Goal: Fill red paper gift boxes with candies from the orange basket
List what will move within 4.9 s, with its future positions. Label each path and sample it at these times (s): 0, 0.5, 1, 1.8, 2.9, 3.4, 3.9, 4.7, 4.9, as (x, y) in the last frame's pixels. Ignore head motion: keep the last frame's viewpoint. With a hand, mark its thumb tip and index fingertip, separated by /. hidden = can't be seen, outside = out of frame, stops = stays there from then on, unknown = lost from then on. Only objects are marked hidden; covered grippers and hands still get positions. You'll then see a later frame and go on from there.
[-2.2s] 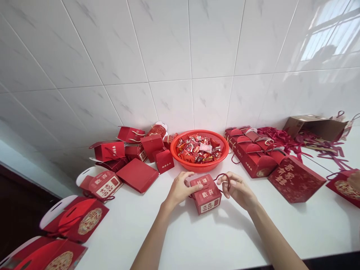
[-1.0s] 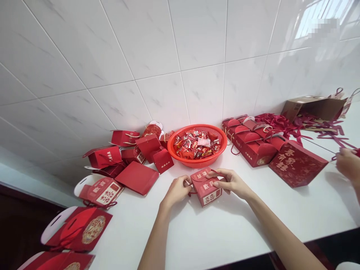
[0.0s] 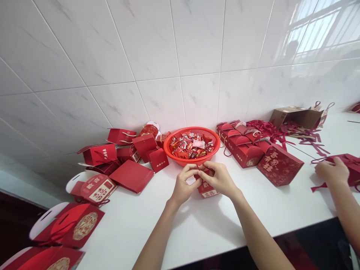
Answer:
red gift box with rope handles and Chinese lettering: (206, 182) (242, 163) (259, 167) (262, 167) stops
red gift box with oval window: (132, 176) (132, 176) (132, 176) (132, 176) (133, 172) (147, 178) (189, 186) (193, 187) (193, 187)
left hand: (202, 176)/(205, 174) (202, 175)/(203, 175) (196, 174)/(198, 174) (138, 178)/(129, 171) (142, 180)/(142, 173) (139, 173)/(138, 172) (178, 167)/(178, 167) (170, 170)/(177, 162) (166, 169)/(175, 163)
right hand: (199, 170)/(203, 175) (251, 144)/(253, 147) (268, 148)/(271, 152) (229, 144)/(228, 145) (210, 165)/(209, 168) (205, 168)/(204, 169) (199, 182)/(192, 173) (187, 155)/(187, 152) (188, 160)/(189, 158)

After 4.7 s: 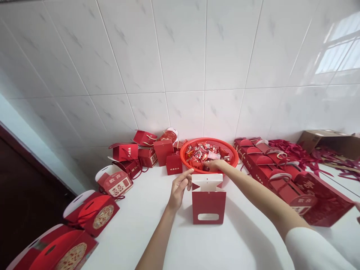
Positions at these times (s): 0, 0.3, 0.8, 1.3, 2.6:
left hand: (187, 179)/(194, 172) (184, 176)/(192, 172) (189, 175)/(194, 176) (190, 175)/(195, 177) (209, 174)/(209, 170)
right hand: (202, 165)/(202, 163) (202, 170)/(203, 168) (210, 172)/(210, 170) (208, 171)/(206, 166) (223, 146)/(227, 146)

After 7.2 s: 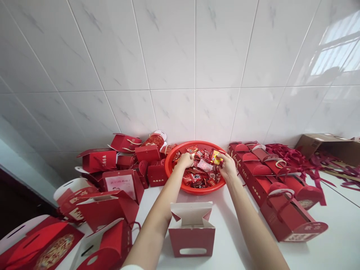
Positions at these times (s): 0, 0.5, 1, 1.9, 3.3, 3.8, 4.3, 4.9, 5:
left hand: (193, 162)/(194, 164) (200, 166)/(197, 163) (199, 169)/(197, 167) (201, 158)/(202, 157) (195, 172)/(192, 167) unknown

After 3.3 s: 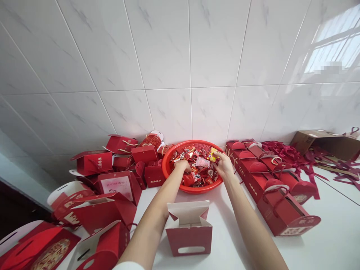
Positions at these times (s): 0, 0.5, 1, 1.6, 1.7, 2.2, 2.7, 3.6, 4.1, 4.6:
right hand: (213, 153)/(217, 153) (212, 153)/(217, 153) (212, 153)/(216, 152) (212, 153)/(216, 152) (213, 153)/(216, 152) (210, 153)/(213, 152) (206, 155)/(209, 153) (209, 153)/(211, 151) (210, 152)/(212, 150) (208, 152)/(209, 143)

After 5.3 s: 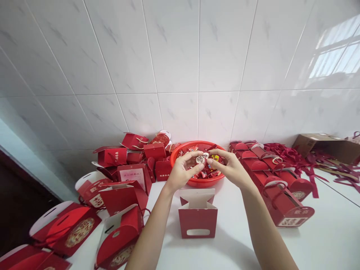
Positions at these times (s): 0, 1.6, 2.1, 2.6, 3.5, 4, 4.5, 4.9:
red gift box with oval window: (198, 216) (198, 216) (198, 216) (198, 216) (200, 213) (201, 207) stops
handful of wrapped candies: (208, 158) (238, 146) (237, 146) (230, 149) (219, 174) (210, 175) (200, 185) hidden
right hand: (207, 160)/(204, 157) (237, 146)/(238, 152) (237, 148)/(239, 152) (229, 150)/(232, 155) (214, 176)/(214, 181) (206, 178)/(200, 182) (206, 187)/(192, 184) (201, 187)/(196, 186)

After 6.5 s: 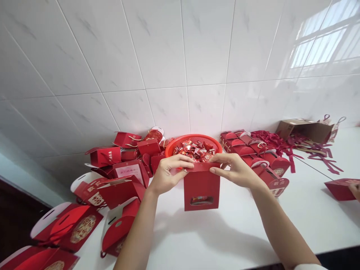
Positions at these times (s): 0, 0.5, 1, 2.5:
red gift box with oval window: (202, 186) (251, 185) (300, 185) (304, 184)
red round-topped gift box with gold emblem: (119, 229) (119, 229) (119, 229) (193, 195)
left hand: (190, 168)/(195, 169) (173, 168)/(179, 166) (113, 165)/(114, 161) (191, 179)/(192, 186)

